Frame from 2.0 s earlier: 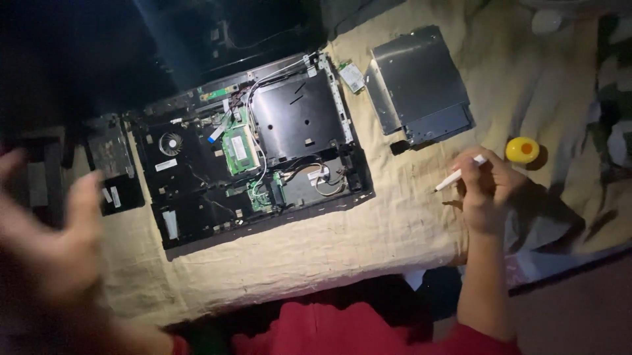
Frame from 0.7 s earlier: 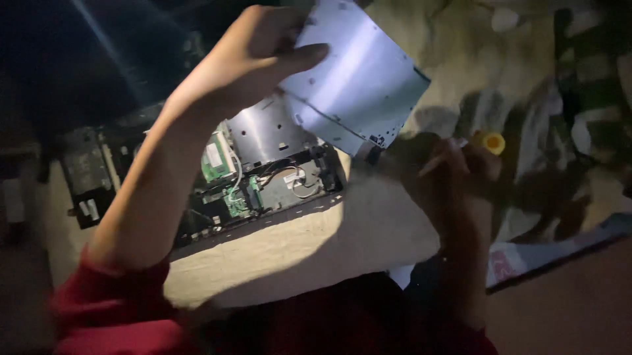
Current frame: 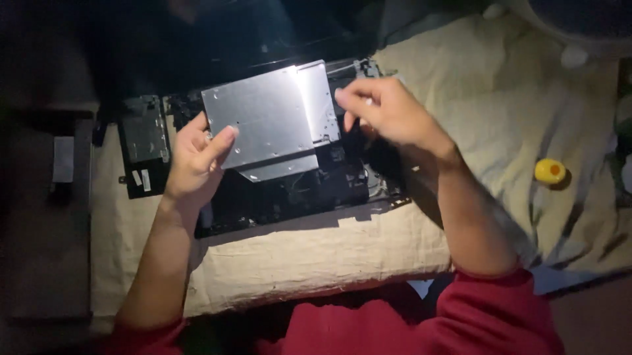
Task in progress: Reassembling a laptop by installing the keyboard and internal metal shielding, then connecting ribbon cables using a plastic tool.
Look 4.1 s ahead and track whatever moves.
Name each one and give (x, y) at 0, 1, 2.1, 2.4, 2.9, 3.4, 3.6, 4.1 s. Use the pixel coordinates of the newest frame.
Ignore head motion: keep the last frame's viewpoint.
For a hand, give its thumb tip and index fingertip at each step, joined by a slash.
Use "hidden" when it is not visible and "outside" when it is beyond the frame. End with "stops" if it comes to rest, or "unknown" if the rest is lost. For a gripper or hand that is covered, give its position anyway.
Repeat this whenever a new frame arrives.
silver metal optical drive: (273, 118) (268, 124) (305, 128) stops
small white screwdriver: hidden (386, 115) (319, 71) (320, 75) (320, 77) (315, 74) (320, 75) (315, 83)
left hand: (236, 122)/(234, 108) (210, 124)/(198, 114) (312, 107)/(289, 104) stops
right hand: (341, 96)/(338, 110) (358, 122)/(355, 122) (320, 60)/(324, 67) (324, 60)/(326, 71) (320, 61)/(327, 73) (312, 70)/(303, 51) (307, 71)/(315, 61) (311, 66)/(320, 67)

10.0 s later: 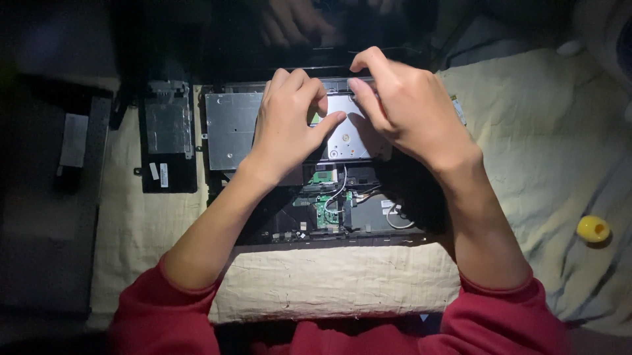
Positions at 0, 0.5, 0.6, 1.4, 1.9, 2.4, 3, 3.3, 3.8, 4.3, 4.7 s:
small white screwdriver: (359, 94) (362, 89) (362, 92) (432, 57) (427, 63) (426, 58) (435, 101) (396, 126) (384, 135) (383, 135) (396, 113)
right hand: (359, 86)/(359, 71) (360, 89)/(357, 73) (363, 90)/(355, 69) (417, 60)/(423, 64) (414, 67)/(418, 71) (411, 57)/(417, 65) (421, 104)/(431, 118) (391, 134)/(387, 134) (409, 144)/(398, 138) (408, 138)/(398, 138) (405, 138)/(398, 142)

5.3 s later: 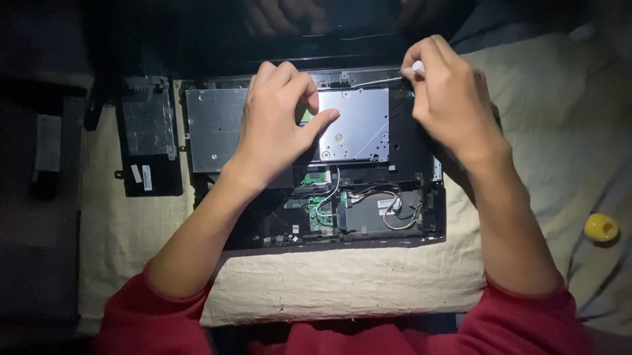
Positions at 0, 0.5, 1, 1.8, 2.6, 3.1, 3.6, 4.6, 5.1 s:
silver metal optical drive: (323, 141) (324, 141) (323, 142) (314, 137) (321, 139) (320, 139) (319, 139) (308, 130) (307, 130)
small white screwdriver: (418, 69) (426, 63) (351, 152) hidden (326, 155) hidden hidden (321, 153) (319, 154)
right hand: (425, 79)/(413, 73) (426, 61)/(421, 64) (356, 148)/(350, 147) (335, 147)/(329, 145) (328, 156)/(342, 149) (323, 154)/(341, 152) (323, 155)/(340, 151) (335, 164)/(314, 148) (338, 158)/(309, 149)

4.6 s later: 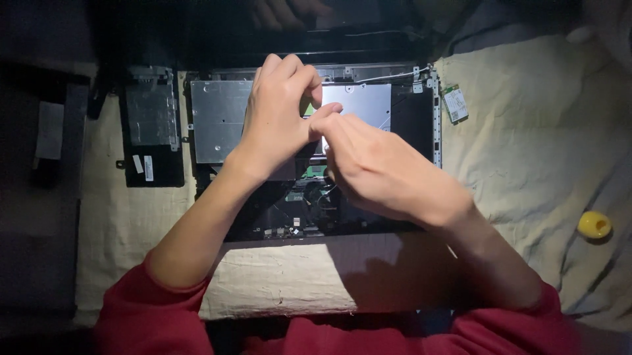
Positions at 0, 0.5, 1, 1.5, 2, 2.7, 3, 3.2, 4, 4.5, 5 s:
right hand: (338, 156)/(318, 139) (341, 150)/(312, 139) (337, 147)/(319, 141) (320, 153)/(332, 135) (326, 146)/(320, 130) (333, 145)/(320, 133) (336, 149)/(320, 136) (327, 145)/(323, 129) (320, 157)/(335, 142) (336, 148)/(318, 130) (335, 153)/(323, 131)

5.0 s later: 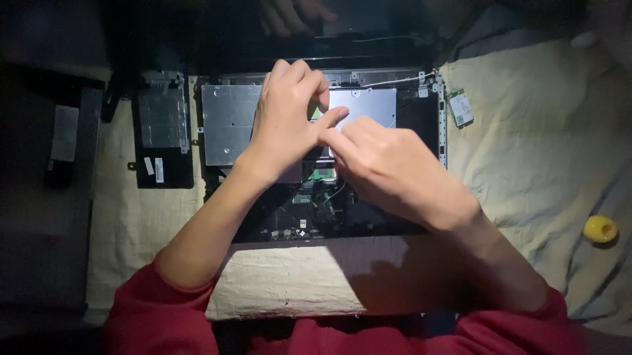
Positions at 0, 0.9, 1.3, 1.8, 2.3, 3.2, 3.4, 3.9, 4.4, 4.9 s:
silver metal optical drive: (320, 129) (331, 136) (331, 135) (325, 131) (323, 133) (330, 137) (331, 136) (331, 138) (332, 137) (330, 154)
small white screwdriver: hidden (349, 152) (340, 147) (339, 126) (367, 105) (418, 67) (426, 58) (430, 126) (419, 101) (419, 98)
left hand: (343, 109)/(322, 106) (345, 110)/(323, 104) (346, 111)/(322, 105) (344, 111)/(322, 105) (344, 111)/(321, 105) (346, 111)/(322, 106) (346, 111)/(321, 106) (346, 110)/(321, 108) (347, 113)/(326, 102) (353, 151)/(340, 110)
right hand: (342, 156)/(331, 135) (332, 159)/(346, 155) (350, 145)/(355, 145) (349, 144)/(346, 150) (349, 137)/(343, 133) (422, 74)/(414, 72) (424, 61)/(423, 66) (403, 133)/(420, 130) (406, 93)/(411, 110) (404, 92)/(416, 118)

